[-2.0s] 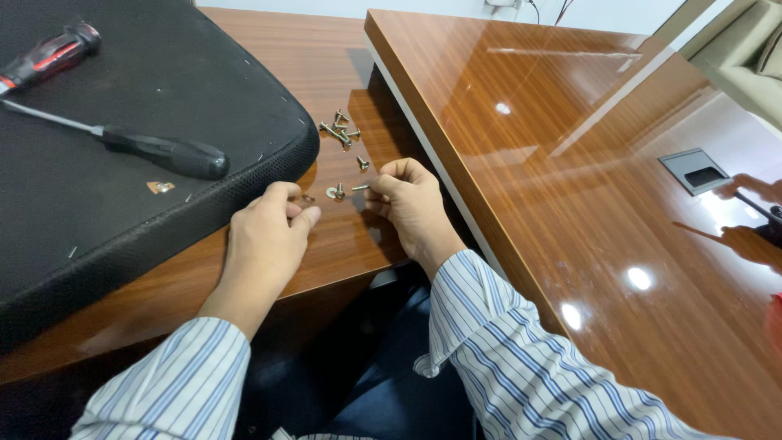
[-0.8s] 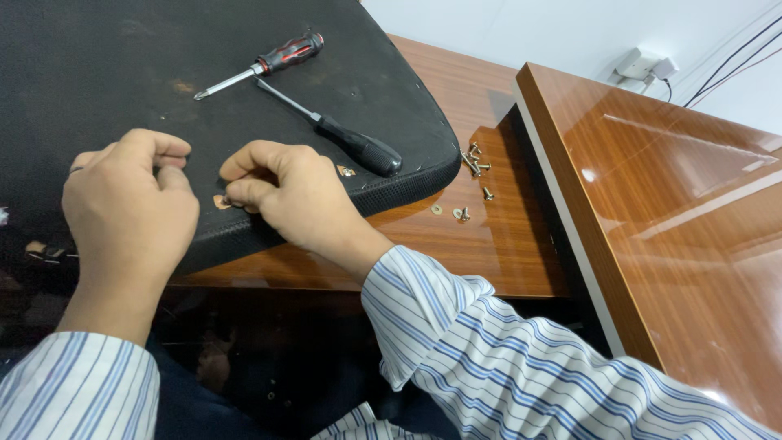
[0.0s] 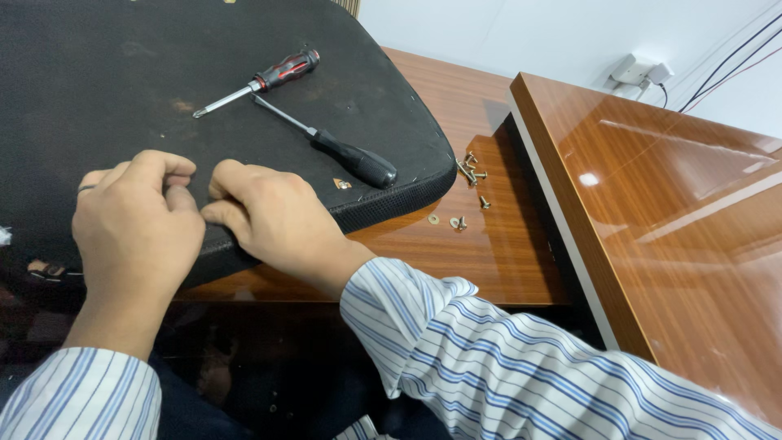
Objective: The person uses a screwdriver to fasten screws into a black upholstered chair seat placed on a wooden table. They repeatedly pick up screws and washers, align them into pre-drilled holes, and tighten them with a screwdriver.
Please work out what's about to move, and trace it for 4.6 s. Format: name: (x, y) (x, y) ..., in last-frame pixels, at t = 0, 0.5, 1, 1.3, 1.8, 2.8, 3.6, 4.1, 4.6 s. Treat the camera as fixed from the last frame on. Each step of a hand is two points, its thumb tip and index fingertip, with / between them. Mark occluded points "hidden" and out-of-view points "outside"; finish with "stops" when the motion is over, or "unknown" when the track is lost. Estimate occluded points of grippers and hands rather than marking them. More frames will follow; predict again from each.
silver screw: (223, 209) (218, 205) (217, 200) (211, 204) (214, 199) (256, 207) (263, 214) (263, 217) (252, 211)
red and black screwdriver: (264, 81) (264, 81) (264, 81) (264, 81) (264, 81) (264, 81) (279, 90) (287, 101) (352, 124)
black upholstered chair seat: (177, 116) (177, 116) (177, 116) (177, 116) (177, 116) (197, 126) (187, 123) stops
left hand: (175, 185)/(182, 183) (161, 182)/(170, 169) (166, 186)/(176, 173) (200, 202)/(200, 181) (200, 218)/(207, 174) (111, 222)/(24, 206) (268, 223)/(258, 217) (271, 225)/(262, 208) (258, 215)/(251, 209)
right hand: (209, 208)/(224, 198) (193, 228)/(236, 206) (199, 229)/(245, 217) (211, 218)/(213, 203) (211, 212)/(234, 209) (364, 167)/(381, 148) (305, 112)/(296, 83) (303, 109)/(295, 86) (340, 89)/(338, 91)

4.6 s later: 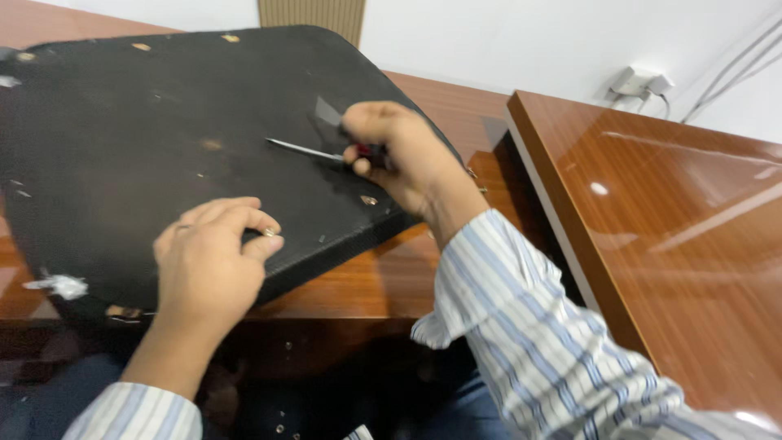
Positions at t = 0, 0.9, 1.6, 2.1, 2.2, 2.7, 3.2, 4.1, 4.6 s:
red and black screwdriver: (360, 144) (336, 152) (295, 132) (277, 117) (285, 117) (296, 94) (276, 96) (278, 103) (278, 103)
left hand: (276, 238)/(268, 233) (272, 230)/(263, 223) (280, 238)/(273, 227) (293, 230)/(283, 222) (304, 216)/(290, 205) (294, 200)/(306, 208) (301, 208)/(309, 218) (299, 205)/(308, 214) (295, 211)/(309, 211)
right hand: (351, 114)/(348, 116) (307, 107)/(338, 60) (254, 90)/(250, 25) (243, 117)/(236, 43) (244, 101)/(249, 33) (234, 110)/(263, 33) (211, 128)/(225, 50) (224, 103)/(218, 35) (226, 120)/(241, 35)

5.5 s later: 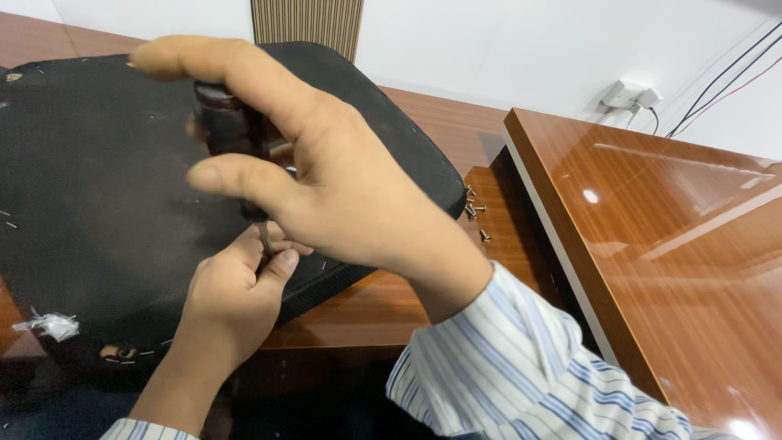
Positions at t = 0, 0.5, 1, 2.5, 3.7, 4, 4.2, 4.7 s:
red and black screwdriver: (244, 165) (247, 154) (248, 144) (218, 156) (216, 145) (223, 146) (226, 151) (218, 154)
left hand: (295, 240)/(300, 245) (293, 238)/(293, 239) (293, 236)/(298, 248) (288, 240)/(284, 232) (285, 232)/(260, 205) (261, 194)/(240, 182) (267, 204)/(258, 172) (255, 195)/(200, 129)
right hand: (220, 158)/(213, 49) (183, 177)/(198, 70) (201, 158)/(215, 41) (191, 149)/(181, 35) (174, 159)/(182, 54) (188, 165)/(183, 61) (176, 163)/(179, 68) (204, 166)/(171, 70)

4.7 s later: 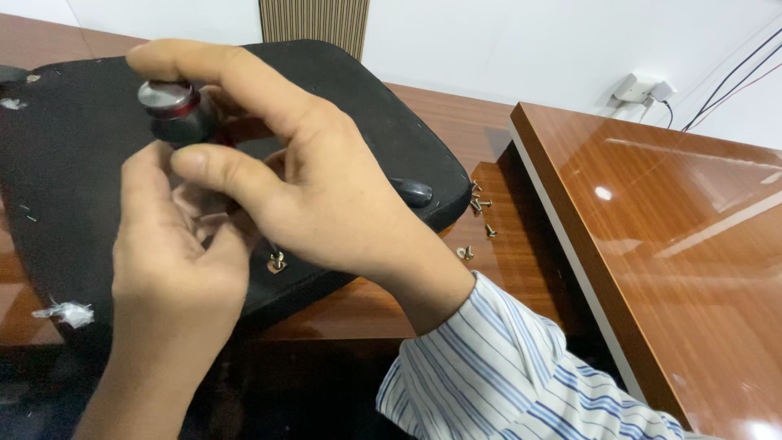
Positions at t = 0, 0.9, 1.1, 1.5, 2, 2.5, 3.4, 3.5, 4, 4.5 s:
red and black screwdriver: (214, 159) (226, 163) (232, 177) (221, 167) (217, 161) (232, 156) (242, 154) (235, 154) (265, 165) (236, 154)
left hand: (253, 198)/(198, 134) (256, 190)/(204, 145) (246, 197)/(204, 152) (253, 191)/(210, 142) (269, 197)/(230, 160) (261, 191)/(218, 152) (255, 203)/(229, 171) (254, 203)/(230, 169) (265, 214)/(237, 188) (266, 193)/(253, 177)
right hand: (198, 171)/(164, 78) (209, 178)/(208, 96) (185, 164)/(172, 74) (211, 151)/(180, 66) (164, 185)/(179, 97) (204, 169)/(202, 81) (195, 160)/(202, 90) (201, 156)/(202, 85) (221, 158)/(255, 93) (217, 174)/(201, 83)

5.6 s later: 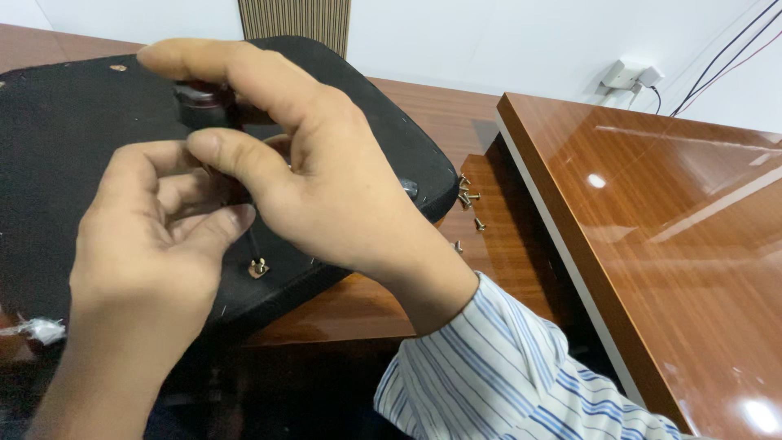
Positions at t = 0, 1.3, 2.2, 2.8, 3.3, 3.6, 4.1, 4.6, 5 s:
red and black screwdriver: (224, 159) (213, 166) (232, 166) (232, 166) (246, 168) (233, 170) (227, 167) (234, 168) (225, 169)
left hand: (238, 195)/(205, 154) (245, 213)/(208, 166) (241, 204)/(221, 175) (257, 216)/(232, 178) (244, 209)/(221, 170) (258, 207)/(222, 175) (258, 215)/(248, 195) (247, 204)/(246, 183) (247, 203)/(241, 167)
right hand: (181, 150)/(179, 66) (177, 172)/(157, 83) (181, 173)/(171, 88) (187, 178)/(177, 99) (199, 177)/(193, 111) (186, 168)/(179, 91) (170, 165)/(165, 87) (181, 146)/(161, 86) (191, 152)/(176, 71)

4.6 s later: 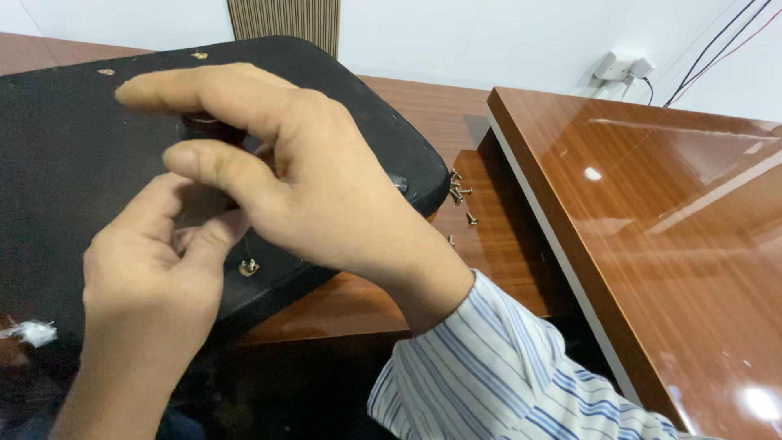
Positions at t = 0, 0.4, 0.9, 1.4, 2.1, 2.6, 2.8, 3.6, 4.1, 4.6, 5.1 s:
red and black screwdriver: (222, 177) (213, 178) (208, 175) (213, 180) (213, 186) (210, 189) (203, 193) (198, 178) (195, 192) (226, 203) (219, 180)
left hand: (237, 212)/(236, 191) (237, 212)/(231, 175) (245, 211)/(220, 180) (242, 210)/(219, 183) (236, 206)/(210, 173) (253, 224)/(233, 193) (244, 220)/(233, 196) (220, 221)/(218, 186) (234, 225)/(216, 197) (262, 224)/(250, 208) (261, 220)/(230, 198)
right hand: (166, 157)/(143, 97) (176, 163)/(159, 82) (171, 179)/(174, 109) (159, 178)/(159, 113) (186, 156)/(152, 74) (176, 165)/(171, 97) (150, 188)/(141, 122) (172, 187)/(137, 90) (189, 178)/(144, 94) (170, 193)/(125, 130) (167, 190)/(160, 102)

